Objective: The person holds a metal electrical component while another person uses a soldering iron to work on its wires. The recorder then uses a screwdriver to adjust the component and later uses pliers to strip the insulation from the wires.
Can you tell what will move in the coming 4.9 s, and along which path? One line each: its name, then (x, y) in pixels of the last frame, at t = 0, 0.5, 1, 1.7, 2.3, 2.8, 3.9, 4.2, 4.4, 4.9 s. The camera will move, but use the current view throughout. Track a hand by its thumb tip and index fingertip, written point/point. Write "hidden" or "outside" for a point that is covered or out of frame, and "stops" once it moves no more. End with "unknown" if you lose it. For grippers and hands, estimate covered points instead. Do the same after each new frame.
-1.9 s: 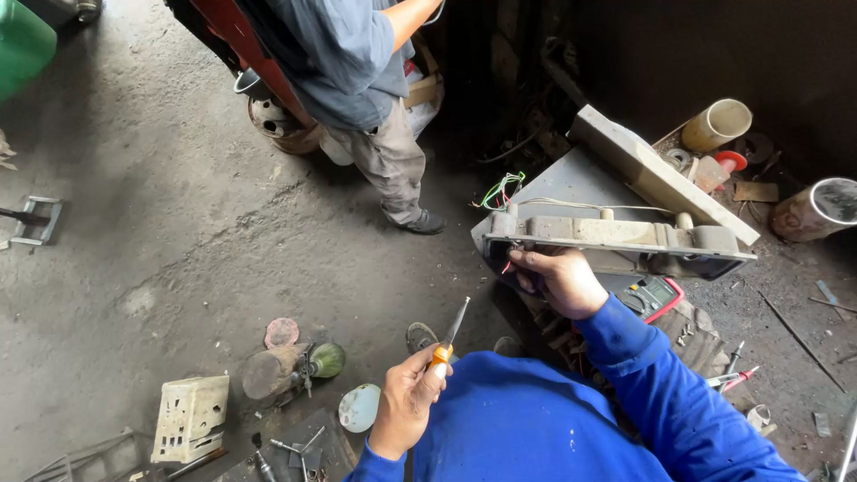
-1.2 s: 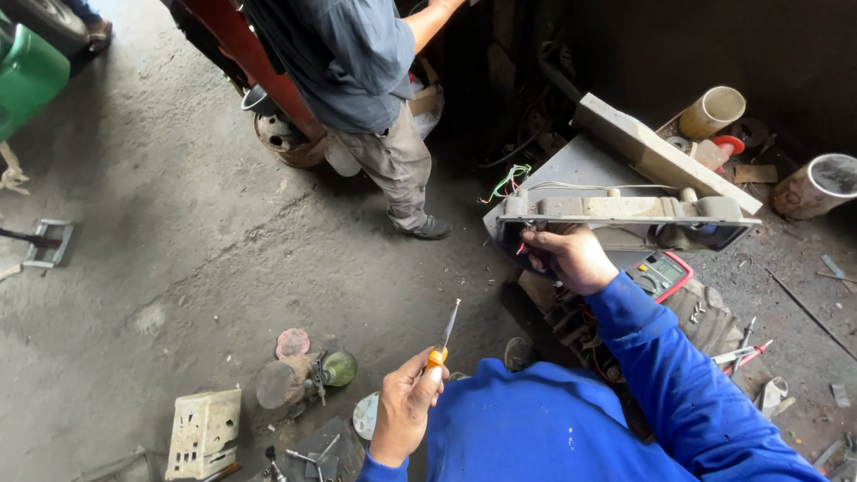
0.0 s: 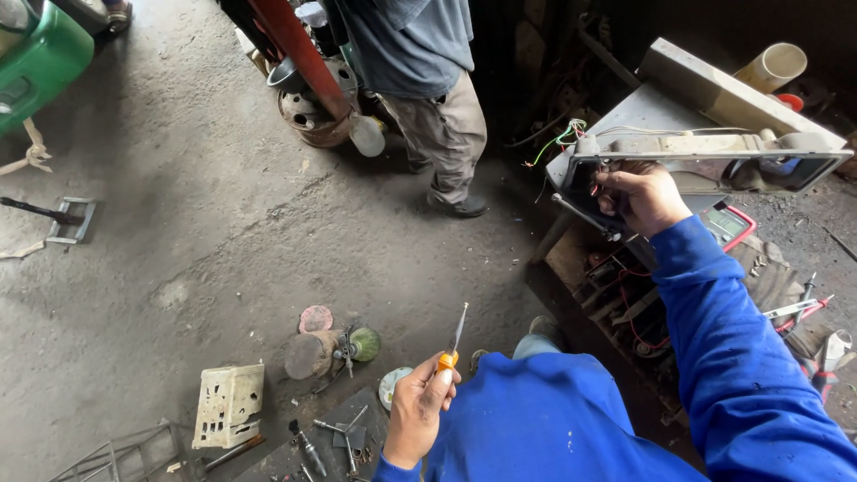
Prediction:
orange-handled screwdriver: (450, 355) (453, 356) (449, 352) (463, 341) (493, 294) (516, 270) (551, 263) (551, 265) (547, 267) (540, 266)
left hand: (447, 369)/(462, 364) (449, 367)/(464, 363) (445, 363)/(457, 355) (457, 352)/(471, 351) (492, 304)/(504, 309) (520, 281)/(529, 295) (556, 271)/(552, 268) (558, 273)/(555, 275) (553, 275)/(549, 274) (547, 275)/(541, 269)

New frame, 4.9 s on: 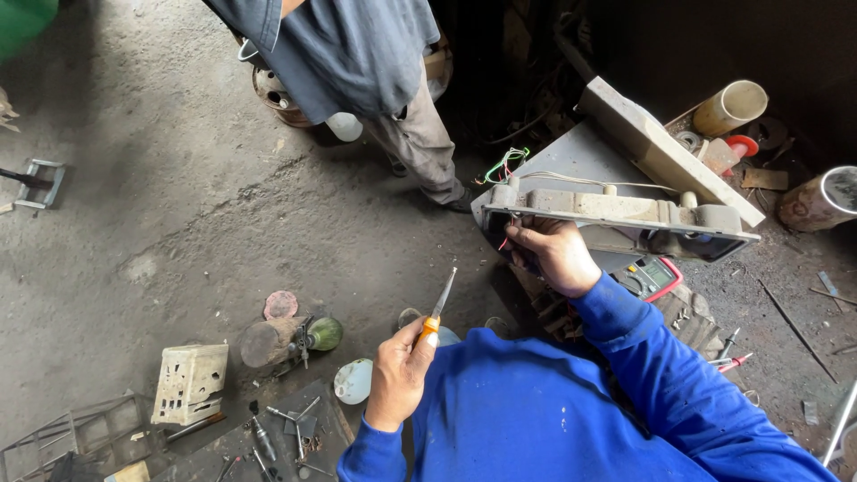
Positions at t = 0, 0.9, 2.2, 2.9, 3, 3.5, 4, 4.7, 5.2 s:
orange-handled screwdriver: (433, 320) (435, 321) (436, 328) (427, 333) (428, 336) (430, 336) (429, 342) (424, 334) (432, 344)
left hand: (433, 334)/(438, 320) (434, 334)/(441, 342) (437, 340)/(444, 345) (428, 342)/(431, 360) (428, 344)/(438, 351) (431, 343)/(431, 366) (429, 350)/(433, 367) (423, 348)/(434, 347) (432, 357)/(430, 377)

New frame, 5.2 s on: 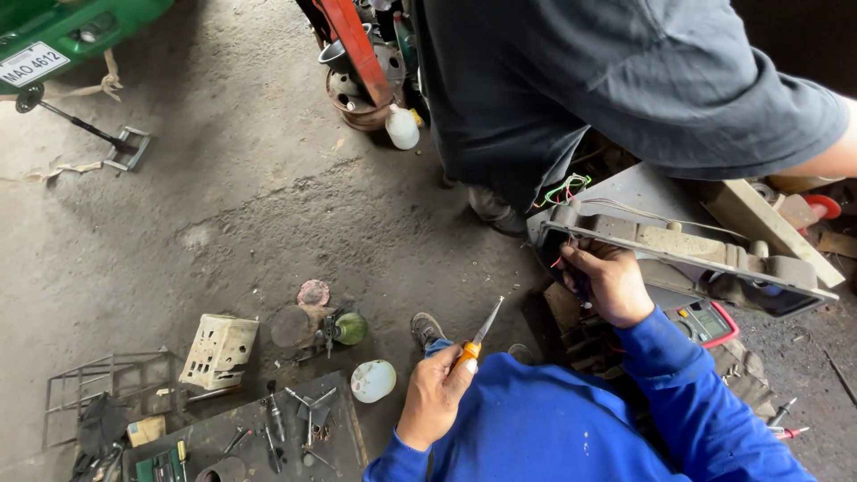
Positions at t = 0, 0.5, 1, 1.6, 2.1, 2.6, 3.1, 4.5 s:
orange-handled screwdriver: (473, 347) (474, 348) (471, 351) (470, 353) (473, 350) (477, 340) (473, 340) (399, 370)
left hand: (472, 359)/(466, 378) (474, 360)/(465, 382) (471, 361)/(463, 382) (470, 364)/(478, 369) (472, 361)/(482, 356) (477, 352)/(485, 350) (473, 353)/(482, 351) (397, 384)/(410, 373)

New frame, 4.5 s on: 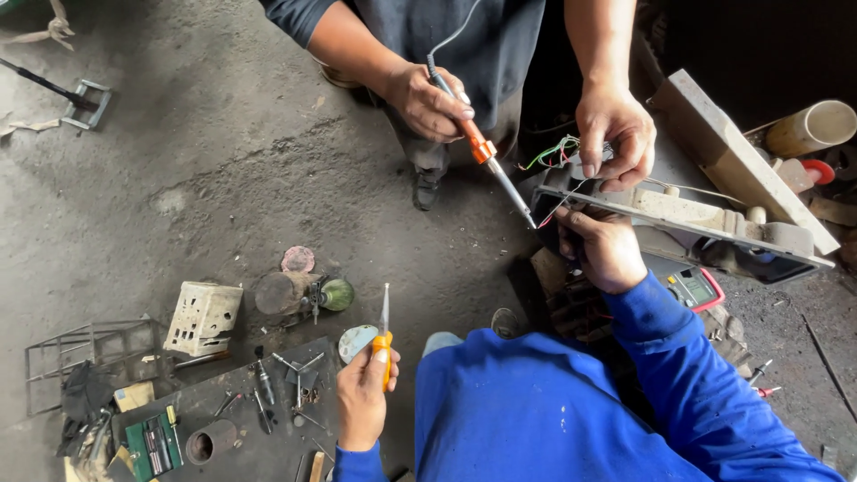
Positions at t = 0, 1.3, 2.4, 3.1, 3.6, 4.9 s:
orange-handled screwdriver: (383, 339) (324, 466) (322, 463) (330, 451) (366, 387) (411, 304)
left hand: (381, 353)/(394, 341) outside/(340, 465) (317, 480)/(336, 461) (327, 467)/(346, 450) (363, 404)/(382, 400) (406, 317)/(419, 324)
right hand: (557, 208)/(569, 233) (562, 209)/(559, 210) (555, 209)/(563, 218) (556, 209)/(565, 217) stops

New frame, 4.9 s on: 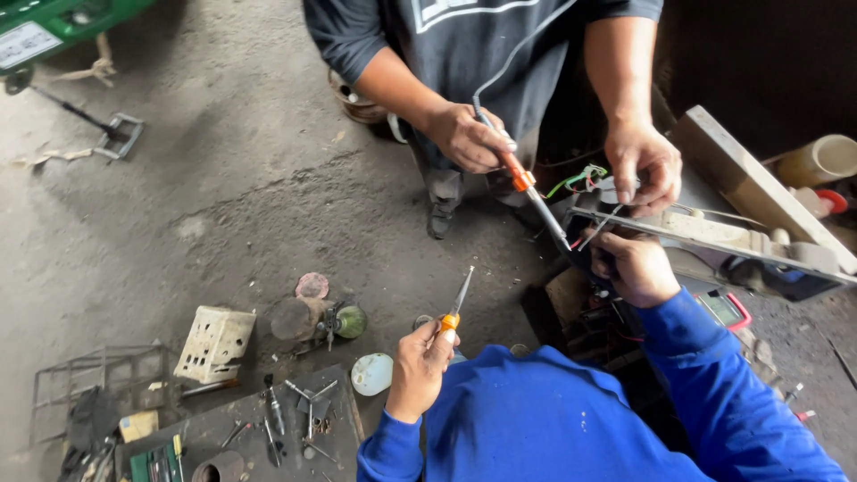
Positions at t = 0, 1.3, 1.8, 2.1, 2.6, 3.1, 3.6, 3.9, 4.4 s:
orange-handled screwdriver: (451, 319) (514, 299) (530, 292) (532, 290) (537, 287) (535, 282) (554, 252) (558, 240) (558, 241)
left hand: (448, 330)/(458, 339) (514, 308)/(514, 304) (531, 300)/(532, 301) (533, 298)/(534, 301) (539, 294)/(538, 296) (538, 290)/(541, 301) (554, 257)/(558, 277) (558, 243)/(563, 267) (558, 244)/(563, 268)

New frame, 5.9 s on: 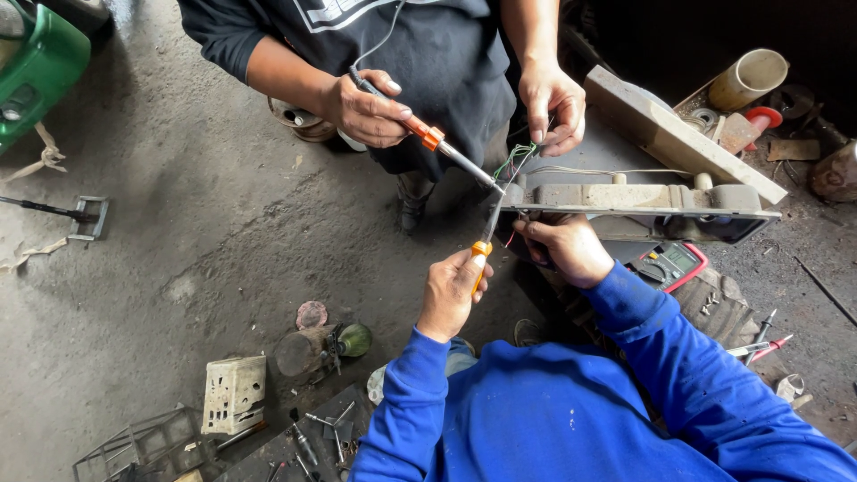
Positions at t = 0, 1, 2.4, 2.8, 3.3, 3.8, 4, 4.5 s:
orange-handled screwdriver: (482, 246) (483, 245) (477, 250) (470, 292) (478, 296) stops
left hand: (481, 252)/(492, 274) (483, 253)/(491, 272) (477, 260)/(485, 269) (470, 304)/(473, 298) (476, 310)/(477, 302) stops

